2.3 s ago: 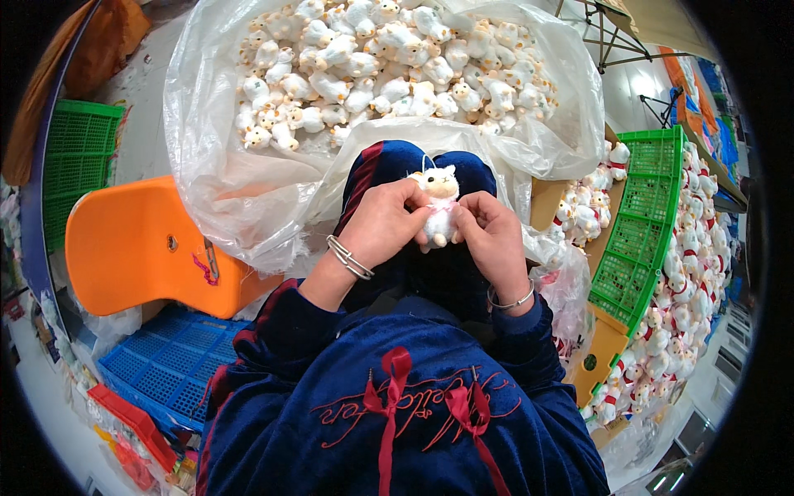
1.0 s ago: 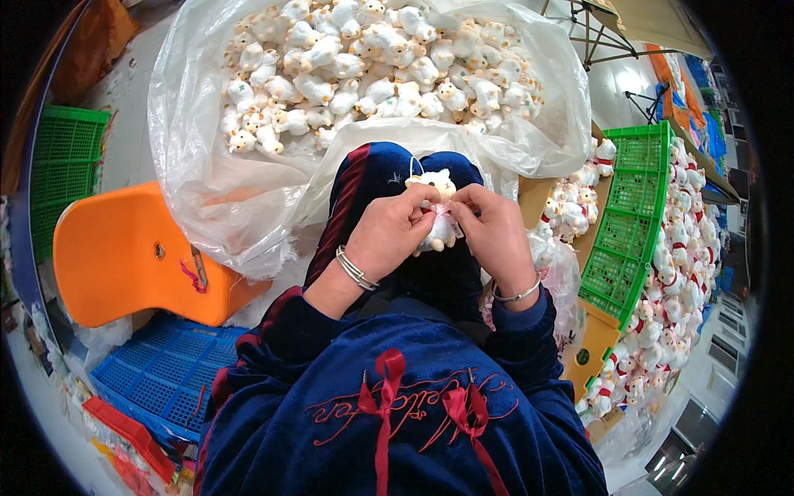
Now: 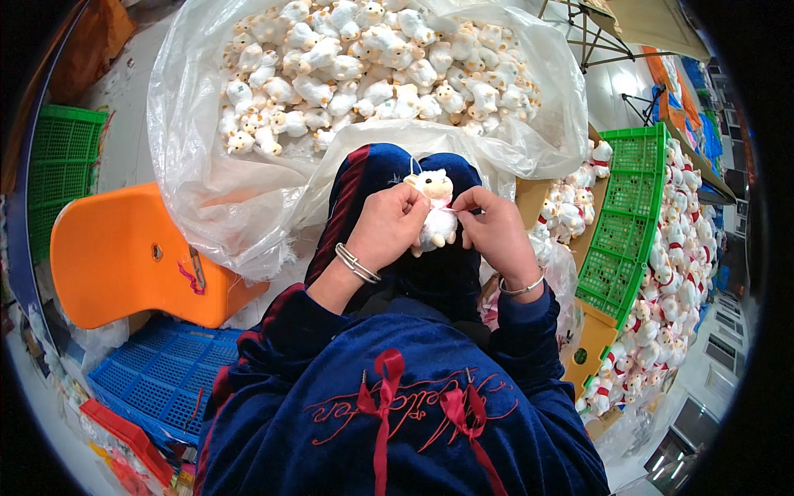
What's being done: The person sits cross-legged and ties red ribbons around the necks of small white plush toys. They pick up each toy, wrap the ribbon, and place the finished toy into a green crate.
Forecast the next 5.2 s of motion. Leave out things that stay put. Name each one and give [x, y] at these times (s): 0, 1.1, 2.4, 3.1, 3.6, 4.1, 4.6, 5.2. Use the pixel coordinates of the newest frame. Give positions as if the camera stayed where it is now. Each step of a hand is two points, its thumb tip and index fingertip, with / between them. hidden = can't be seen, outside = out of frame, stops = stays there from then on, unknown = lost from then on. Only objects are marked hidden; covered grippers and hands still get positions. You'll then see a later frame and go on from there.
right hand: [459, 216]/[456, 212] [452, 213]/[452, 206] [448, 203]/[452, 210] [448, 207]/[450, 213] [445, 206]/[446, 209] [447, 206]/[448, 210] [445, 220]/[446, 211] [438, 216]/[445, 214]

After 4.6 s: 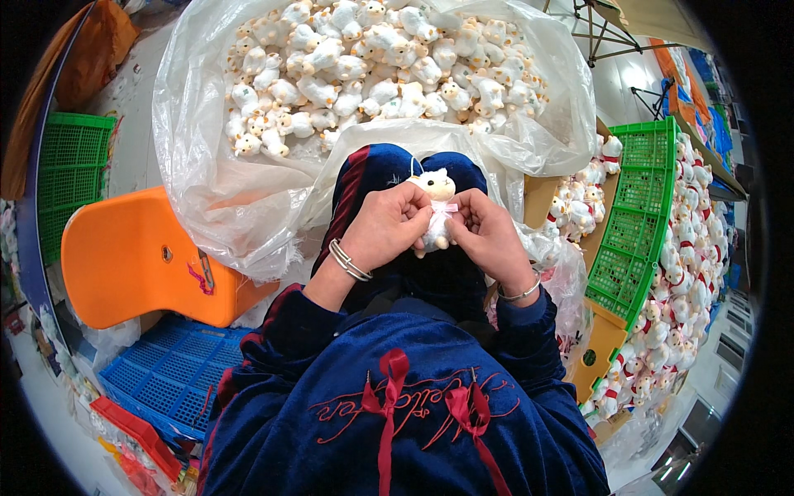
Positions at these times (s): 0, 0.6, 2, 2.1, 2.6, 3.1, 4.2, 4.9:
left hand: [431, 213]/[427, 214] [434, 215]/[428, 215] [422, 192]/[419, 211] [416, 187]/[416, 209] [431, 206]/[415, 212] [431, 209]/[419, 210] [435, 203]/[422, 216] [433, 217]/[417, 220]
right hand: [448, 221]/[450, 211] [441, 216]/[449, 214] [477, 192]/[466, 213] [482, 196]/[469, 219] [460, 193]/[458, 208] [458, 207]/[453, 201] [458, 196]/[451, 206] [454, 192]/[449, 207]

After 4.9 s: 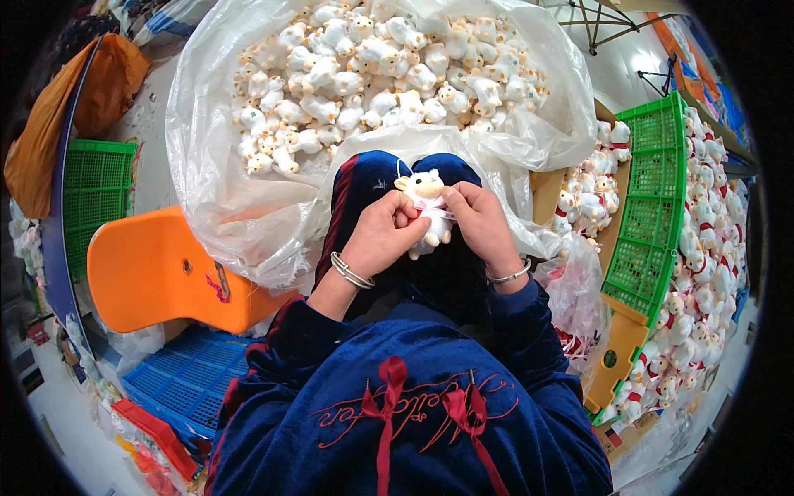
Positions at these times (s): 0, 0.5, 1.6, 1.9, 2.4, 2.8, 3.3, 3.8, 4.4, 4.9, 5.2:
white plush toy with ribbon: [428, 212] [432, 207] [436, 234] [594, 265] hidden hidden hidden hidden hidden hidden hidden
left hand: [424, 218]/[409, 222] [431, 207]/[423, 209] [435, 271]/[425, 240] [377, 263]/[377, 246] [322, 251]/[330, 248] [271, 234]/[277, 233] [261, 183]/[244, 172] [250, 205]/[228, 188] [294, 254]/[293, 232] [328, 301]/[332, 286] [262, 186]/[250, 156]
right hand: [443, 191]/[441, 207] [443, 198]/[444, 206] [438, 258]/[435, 229] [560, 282]/[596, 258] [522, 282]/[538, 266] [497, 274]/[508, 260] [520, 194]/[547, 187] [525, 218]/[550, 189] [525, 250]/[531, 224] [492, 299]/[491, 270] [548, 201]/[555, 186]

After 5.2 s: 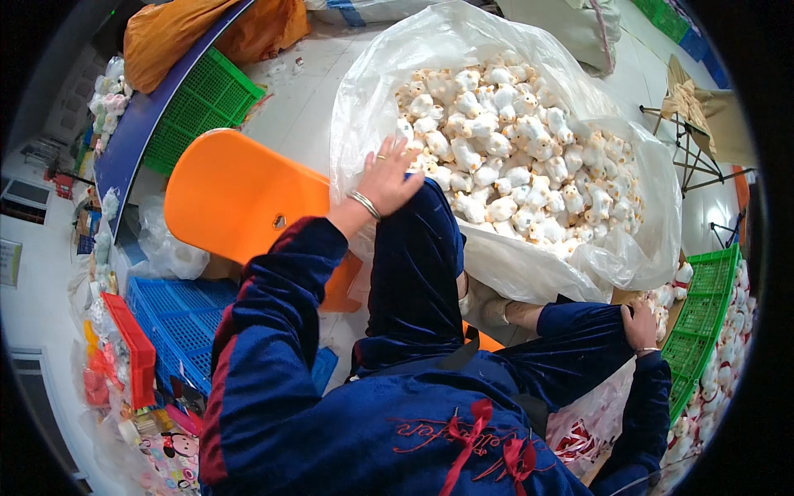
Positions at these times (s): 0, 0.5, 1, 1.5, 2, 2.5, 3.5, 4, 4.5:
left hand: [420, 190]/[419, 160] [434, 345]/[456, 331] [429, 342]/[450, 331] [428, 341]/[449, 329] [422, 338]/[442, 328] [420, 335]/[442, 325] [419, 319]/[427, 290] [413, 307]/[396, 261] [421, 316]/[405, 279]
right hand: [620, 311]/[628, 301] [454, 290]/[450, 251] [424, 275]/[426, 237] [433, 268]/[440, 220] [445, 293]/[466, 242] [495, 241]/[496, 229] [484, 288]/[482, 272] [459, 244]/[466, 228] [414, 298]/[422, 292]

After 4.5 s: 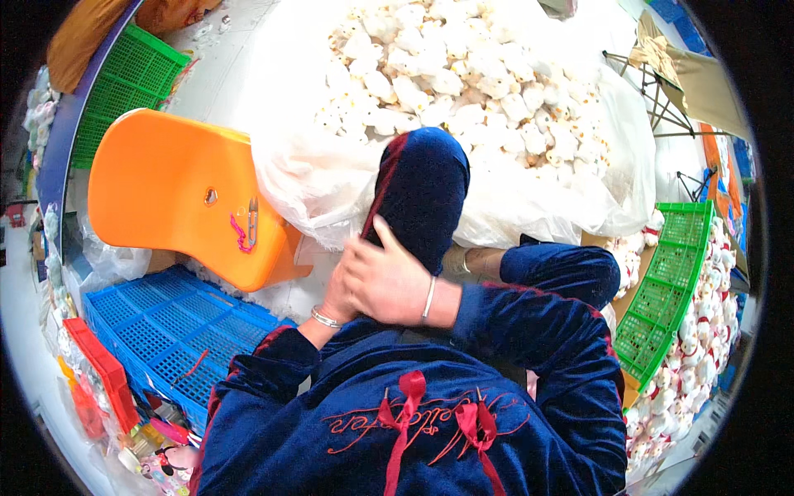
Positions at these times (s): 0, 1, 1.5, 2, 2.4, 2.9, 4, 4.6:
left hand: [376, 279]/[352, 239] [399, 312]/[376, 258] [388, 289]/[372, 244] [461, 381]/[466, 371] [493, 371]/[491, 357] [498, 364]/[477, 359] [474, 398]/[467, 384] [465, 396]/[466, 381]
right hand: [364, 264]/[372, 256] [446, 204]/[449, 200] [552, 159]/[556, 158] [483, 323]/[488, 302] [597, 260]/[607, 251] [603, 251]/[613, 238] [483, 335]/[492, 312] [508, 303]/[516, 282]

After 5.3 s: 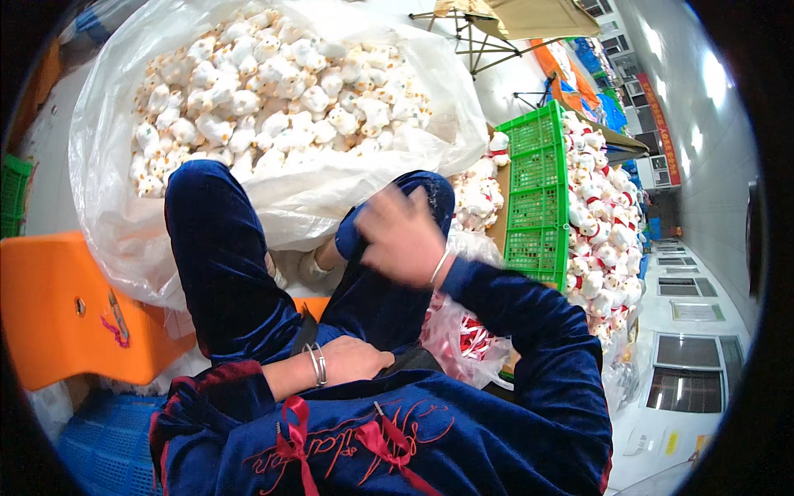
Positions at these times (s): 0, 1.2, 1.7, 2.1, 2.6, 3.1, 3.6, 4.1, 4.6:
left hand: [378, 373]/[378, 367] [376, 361]/[374, 354] [394, 356]/[371, 351] [406, 343]/[384, 332] [401, 317]/[391, 311] [400, 319]/[392, 314] [396, 319]/[386, 314] [397, 316]/[386, 312] [392, 253]/[383, 254]
right hand: [376, 254]/[375, 227] [378, 301]/[366, 267] [389, 243]/[394, 194] [411, 158]/[397, 156] [369, 219]/[367, 185] [368, 244]/[368, 202] [391, 225]/[398, 176] [401, 211]/[405, 166] [470, 249]/[464, 215]

